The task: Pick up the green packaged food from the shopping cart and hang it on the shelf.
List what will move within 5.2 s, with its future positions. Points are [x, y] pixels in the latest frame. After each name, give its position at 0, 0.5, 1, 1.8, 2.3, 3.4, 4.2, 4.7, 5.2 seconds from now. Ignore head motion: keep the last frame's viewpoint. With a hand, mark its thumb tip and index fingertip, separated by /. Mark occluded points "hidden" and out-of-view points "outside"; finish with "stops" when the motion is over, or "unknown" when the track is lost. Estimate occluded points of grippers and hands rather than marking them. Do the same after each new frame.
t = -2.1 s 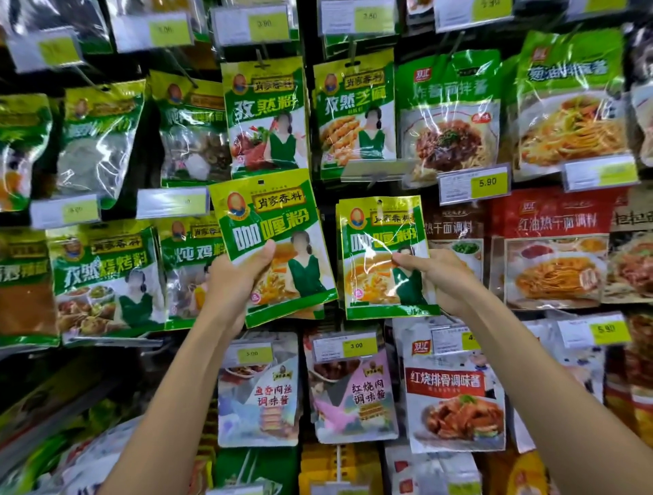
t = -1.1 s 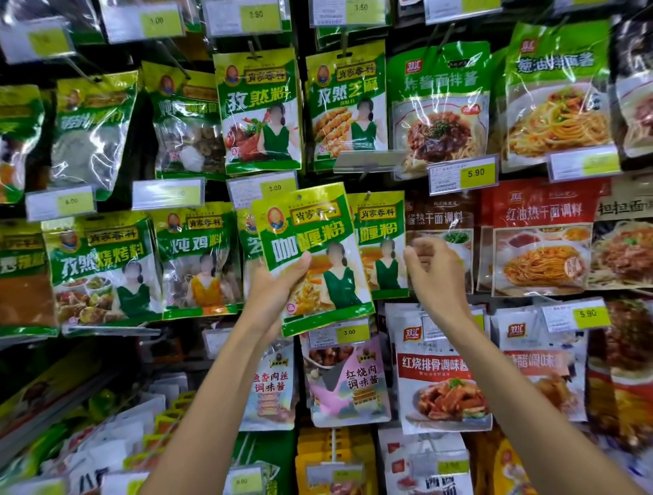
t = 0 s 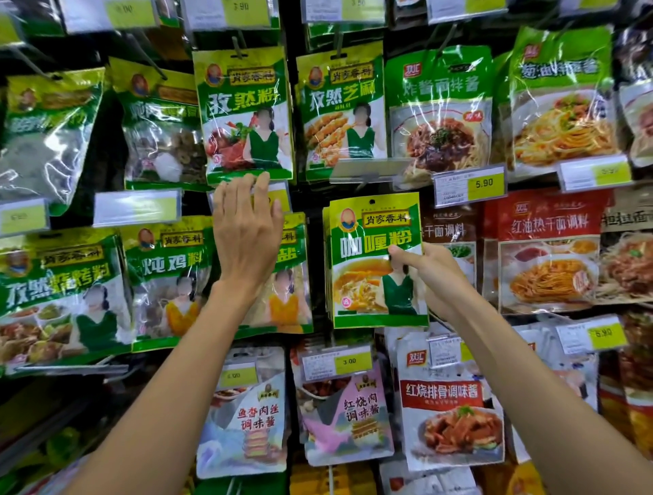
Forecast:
green curry powder packet: [377, 260] [373, 262] [372, 261] hidden hidden hidden hidden [351, 259] [351, 259]
green curry powder packet: hidden hidden hidden hidden hidden hidden outside outside [424, 285]
green curry powder packet: hidden hidden hidden hidden outside outside outside [571, 374] [290, 275]
left hand: [270, 197]/[258, 178] [268, 197]/[256, 178] [270, 199]/[257, 176] outside outside outside outside [557, 373]/[552, 364] [287, 274]/[281, 276]
right hand: [388, 248]/[403, 268] [383, 249]/[391, 264] [393, 256]/[402, 257] outside unknown

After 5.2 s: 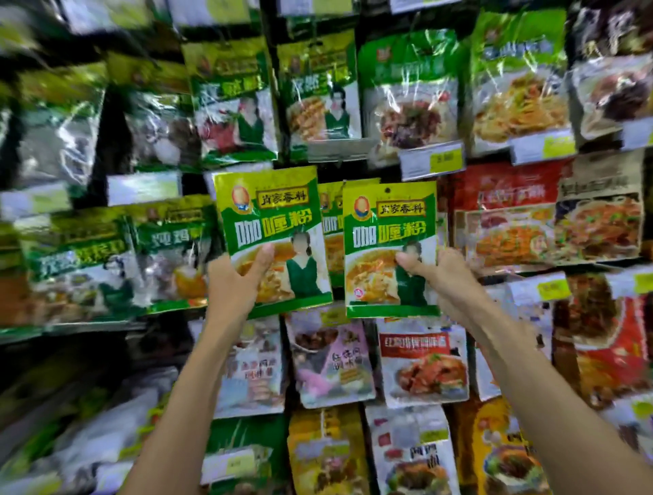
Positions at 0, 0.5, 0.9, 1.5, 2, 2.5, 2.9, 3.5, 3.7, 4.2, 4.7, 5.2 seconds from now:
green curry powder packet: [390, 248] [350, 228] [353, 231] [351, 232] [365, 228] hidden hidden hidden hidden hidden hidden hidden
green curry powder packet: [273, 240] [234, 236] [240, 233] [241, 235] [308, 243] [342, 246] [347, 233] stops
left hand: [272, 240]/[269, 243] [232, 239]/[223, 265] [241, 232]/[237, 257] [242, 233]/[243, 246] [311, 243]/[314, 256] [247, 175]/[241, 168] [255, 172]/[243, 159] [255, 172]/[244, 159] [255, 172]/[244, 159] [256, 172]/[246, 158] [292, 206]/[291, 192] outside
right hand: [394, 258]/[396, 262] [352, 230]/[357, 233] [354, 235]/[362, 240] [352, 235]/[365, 242] [343, 235]/[339, 240] [360, 243]/[356, 246] [366, 228]/[363, 238] [363, 225]/[363, 234] [360, 224]/[361, 234] [359, 226]/[367, 243] [409, 243]/[409, 242] outside

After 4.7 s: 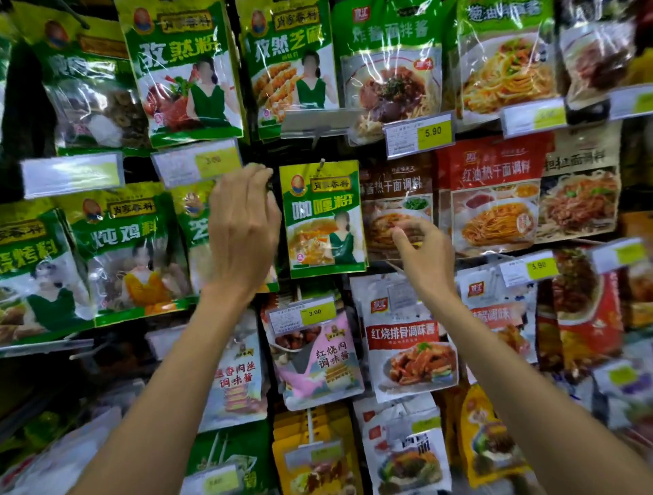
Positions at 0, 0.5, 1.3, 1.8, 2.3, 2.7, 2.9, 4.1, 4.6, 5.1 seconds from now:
green curry powder packet: hidden hidden outside outside outside outside outside [332, 221] [331, 220] [339, 215]
green curry powder packet: hidden hidden outside outside outside outside outside [185, 218] [205, 211] [259, 227]
left hand: [263, 190]/[261, 173] outside outside outside outside outside outside [184, 216]/[182, 231] [207, 211]/[206, 222] [259, 230]/[259, 238]
right hand: [396, 227]/[395, 226] outside outside outside outside outside outside [332, 225]/[343, 235] [330, 222]/[341, 233] [354, 214]/[355, 217]

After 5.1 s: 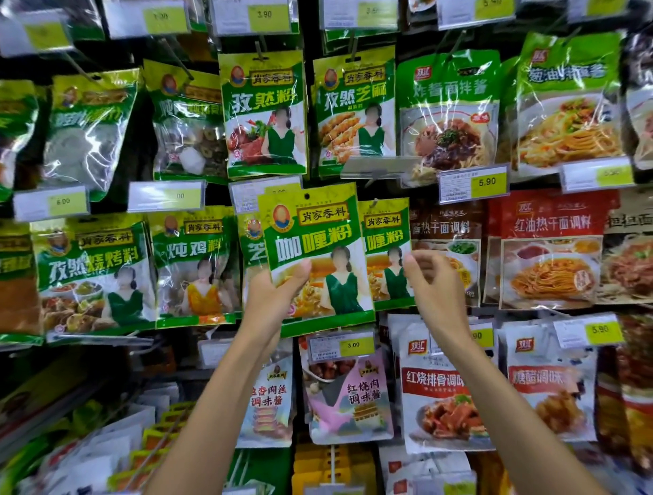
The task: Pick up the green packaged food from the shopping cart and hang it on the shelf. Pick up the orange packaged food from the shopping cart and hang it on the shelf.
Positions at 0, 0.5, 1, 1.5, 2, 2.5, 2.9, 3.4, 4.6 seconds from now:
green curry powder packet: [316, 258] [378, 269] [383, 255] [379, 256] [373, 254] stops
left hand: [314, 260]/[310, 266] [287, 206]/[283, 207] [279, 187]/[264, 174] [278, 191]/[265, 175] [310, 241]/[308, 226] outside outside outside outside
right hand: [403, 254]/[403, 256] [390, 261]/[383, 273] [390, 244]/[392, 258] [389, 246]/[389, 263] [474, 298]/[470, 298] outside unknown

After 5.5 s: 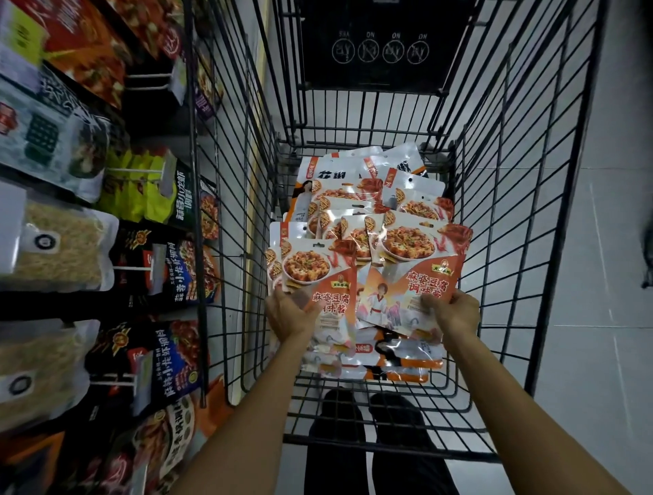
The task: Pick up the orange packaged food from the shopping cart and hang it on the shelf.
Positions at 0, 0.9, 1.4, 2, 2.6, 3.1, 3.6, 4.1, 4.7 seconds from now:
orange mapo tofu sauce packet: [318, 291] [315, 288] [147, 251] hidden hidden hidden hidden hidden hidden
orange mapo tofu sauce packet: [413, 276] [407, 283] [370, 234] hidden hidden hidden hidden hidden hidden
left hand: [323, 300]/[283, 287] [311, 296]/[302, 296] outside/[45, 408] unknown
right hand: [422, 293]/[429, 293] [407, 287]/[410, 286] [363, 220]/[374, 213] unknown

